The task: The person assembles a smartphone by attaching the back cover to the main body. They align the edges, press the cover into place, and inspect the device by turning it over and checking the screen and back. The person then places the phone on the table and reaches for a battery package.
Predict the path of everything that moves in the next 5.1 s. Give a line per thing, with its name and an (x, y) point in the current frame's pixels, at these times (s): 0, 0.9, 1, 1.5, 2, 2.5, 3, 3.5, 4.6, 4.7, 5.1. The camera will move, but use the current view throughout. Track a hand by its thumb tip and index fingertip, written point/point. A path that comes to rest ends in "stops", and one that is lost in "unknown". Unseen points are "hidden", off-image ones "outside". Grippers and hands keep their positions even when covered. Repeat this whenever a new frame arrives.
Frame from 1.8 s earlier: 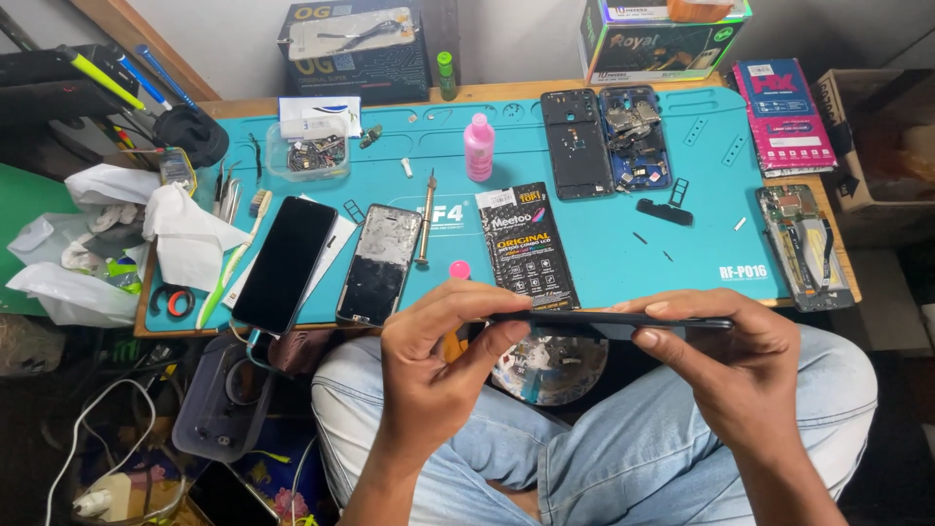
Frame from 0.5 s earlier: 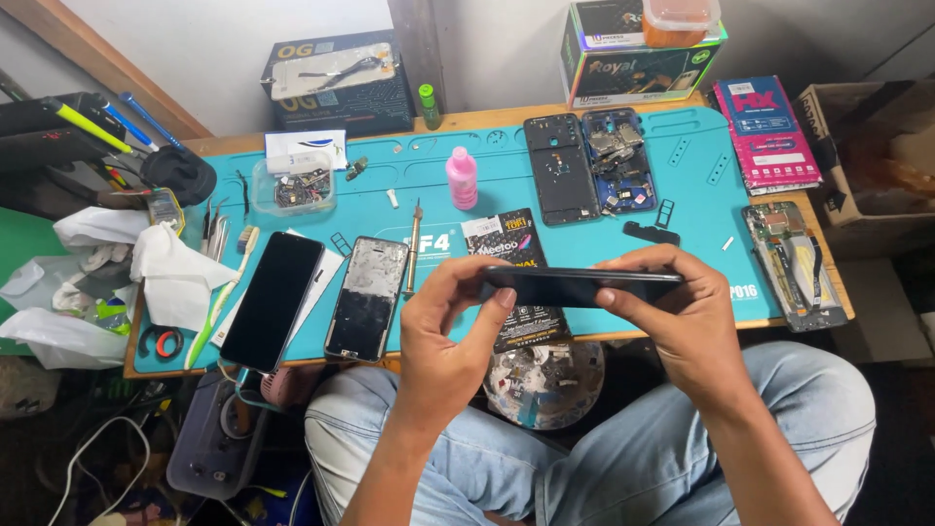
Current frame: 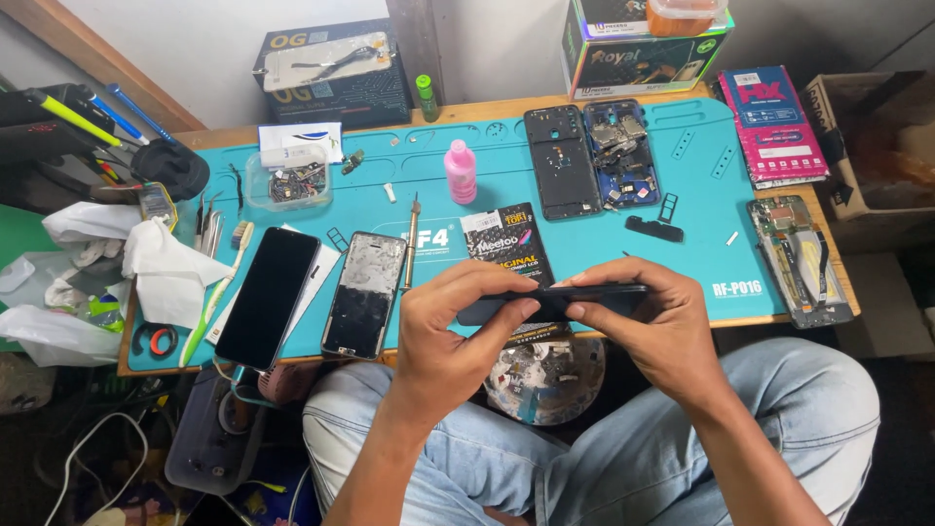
black Infinix smartphone: (552, 304) (566, 302) (564, 305) (599, 296) (594, 304) (594, 311) (594, 316) (588, 320) (561, 326) (561, 326) (562, 339)
left hand: (532, 300)/(533, 288) (510, 302)/(508, 278) (506, 300)/(508, 290) (517, 320)/(518, 303) (573, 308)/(577, 293) (546, 325)/(552, 299) (549, 328)/(554, 303) (547, 329)/(546, 309) (549, 297)/(533, 235) (550, 297)/(536, 236) (562, 305)/(551, 246)
right hand: (566, 308)/(576, 279) (588, 304)/(599, 281) (586, 306)/(597, 280) (623, 292)/(659, 263) (584, 319)/(593, 288) (629, 306)/(648, 285) (620, 310)/(643, 287) (627, 319)/(651, 299) (596, 308)/(530, 344) (597, 308)/(528, 343) (598, 309)/(544, 353)

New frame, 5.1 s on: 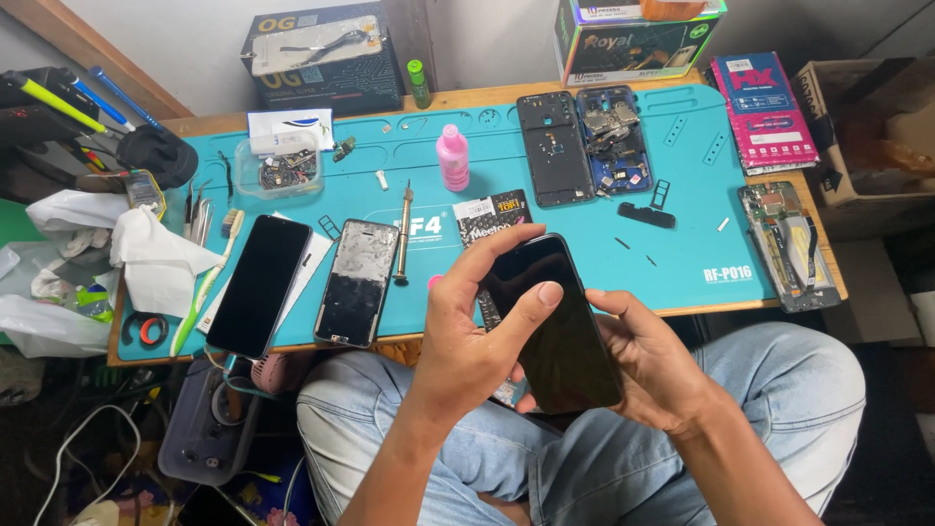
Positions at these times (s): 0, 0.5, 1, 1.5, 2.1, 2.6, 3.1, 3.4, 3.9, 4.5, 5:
black Infinix smartphone: (554, 323) (564, 330) (570, 321) (574, 334) (604, 204) (641, 207) (633, 220) (634, 222) (645, 217) (586, 257) (581, 288)
left hand: (553, 287)/(543, 229) (557, 300)/(552, 234) (537, 276)/(532, 227) (546, 295)/(542, 230) (566, 261)/(562, 238) (616, 266)/(610, 239) (614, 275)/(606, 237) (611, 270)/(613, 243) (635, 263)/(627, 243) (561, 251)/(559, 241) (535, 244)/(542, 233)
right hand: (590, 295)/(536, 339) (606, 293)/(533, 335) (560, 331)/(550, 280) (577, 318)/(550, 280) (605, 208)/(600, 206) (638, 219)/(627, 213) (673, 207)/(585, 201) (676, 210)/(595, 204) (663, 229)/(662, 162) (606, 260)/(603, 210) (594, 272)/(583, 241)

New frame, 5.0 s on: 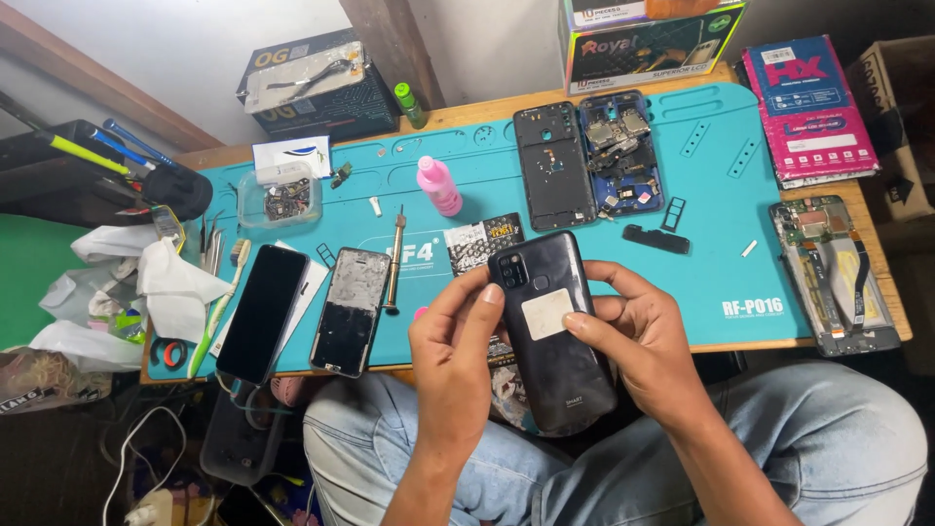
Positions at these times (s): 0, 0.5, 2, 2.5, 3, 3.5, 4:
black Infinix smartphone: (552, 333) (546, 337) (559, 327) (571, 305) (585, 291) (620, 265) (599, 266)
left hand: (494, 291)/(509, 274) (473, 275)/(490, 316) (514, 276)/(510, 247) (498, 279)/(498, 240) (514, 296)/(507, 258) (501, 305)/(505, 282) (396, 381)/(398, 368)
right hand: (569, 315)/(564, 277) (564, 324)/(556, 284) (611, 306)/(545, 307) (620, 293)/(527, 307) (633, 284)/(541, 288) (666, 250)/(580, 238) (643, 255)/(570, 232)

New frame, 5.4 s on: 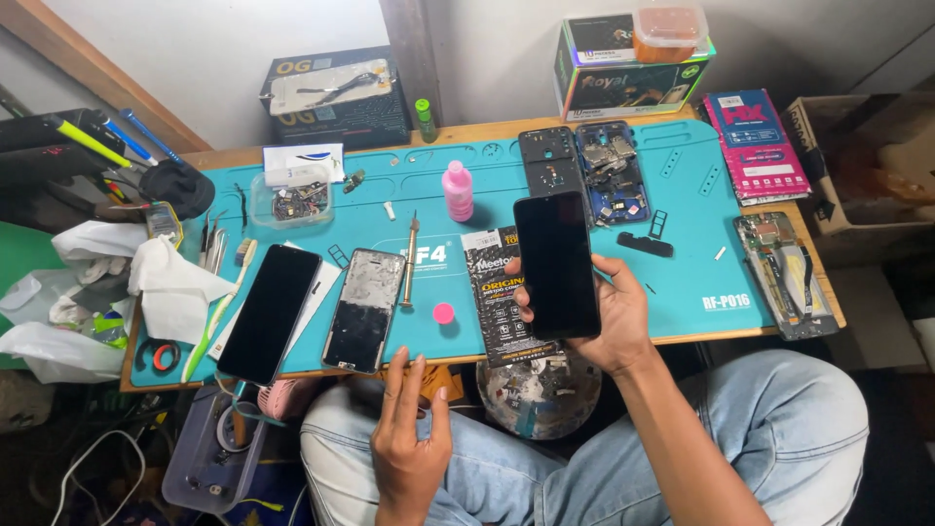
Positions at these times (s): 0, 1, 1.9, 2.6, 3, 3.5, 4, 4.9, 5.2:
black Infinix smartphone: (557, 267) (561, 260) (669, 308) (820, 298) (759, 315) (625, 327) (599, 330) (594, 340) (583, 358)
black SIM card tray: (657, 224) (657, 224) hidden (680, 223) (704, 233) (582, 277) (545, 293) (553, 289) hidden
left hand: (437, 391)/(419, 360) (438, 391)/(422, 361) (604, 202)/(583, 167) (665, 232)/(661, 240) (702, 235)/(703, 237) (574, 278)/(576, 280) (533, 291)/(538, 294) (528, 297)/(549, 267) (554, 313)/(566, 257)
right hand: (589, 253)/(525, 241) (600, 244)/(526, 240) (736, 283)/(633, 279) (864, 299)/(829, 265) (766, 309)/(783, 249) (614, 331)/(641, 249) (575, 340)/(618, 248) (579, 348)/(597, 254) (582, 360)/(569, 275)

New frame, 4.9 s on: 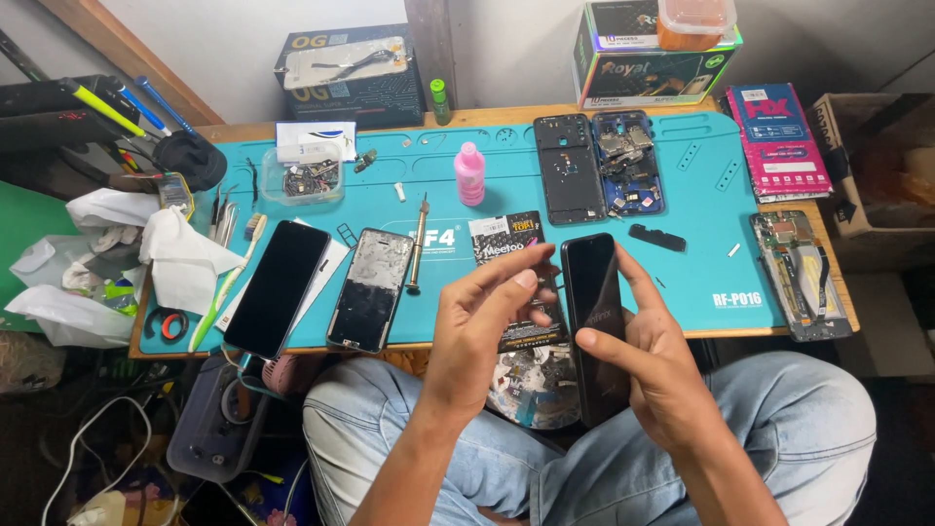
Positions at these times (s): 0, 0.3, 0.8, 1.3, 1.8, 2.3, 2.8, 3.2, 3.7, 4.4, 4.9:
black Infinix smartphone: (596, 327) (583, 343) (577, 304) (515, 280) stops
pink plastic bottle: (469, 174) (469, 174) (469, 174) (469, 174) (469, 174) (476, 165) (397, 142) (328, 121) (234, 93) (245, 111) (241, 113)
pink bottle cap: (450, 297) (450, 297) (451, 296) (453, 295) (466, 137) (473, 148) (387, 123) (308, 100) (194, 66) (216, 78) (214, 84)
left hand: (531, 278)/(554, 249) (556, 294)/(572, 239) (459, 258)/(481, 227) (456, 307)/(448, 278) (464, 146)/(467, 120) (477, 169)/(471, 112) (489, 199)/(477, 152) (474, 162)/(467, 159) (183, 73)/(180, 94) (213, 83)/(199, 91) (617, 287)/(616, 277)
right hand: (580, 333)/(604, 240) (582, 344)/(575, 261) (591, 307)/(599, 250) (528, 279)/(540, 241) (490, 213)/(509, 161) (468, 184)/(473, 156) (474, 182)/(479, 160) (475, 183)/(477, 161) (570, 233)/(579, 202) (680, 242)/(685, 221) (663, 294)/(670, 288)

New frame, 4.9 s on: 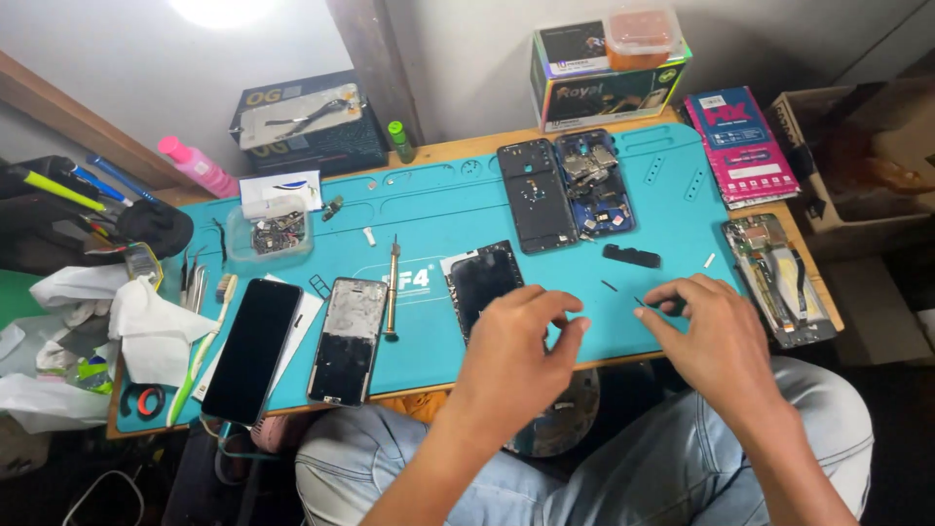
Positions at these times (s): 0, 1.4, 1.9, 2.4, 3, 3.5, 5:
black phone speaker module: (631, 256) (631, 256) (631, 256) (631, 256) (631, 256) (637, 263) (611, 364)
thin black strip: (609, 285) (609, 285) (609, 285) (582, 306) hidden hidden hidden
left hand: (585, 322)/(584, 310) outside (357, 485)/(364, 480) (555, 407)/(542, 377) (239, 248)/(243, 234) (473, 375)/(473, 355) (591, 370)/(615, 369)

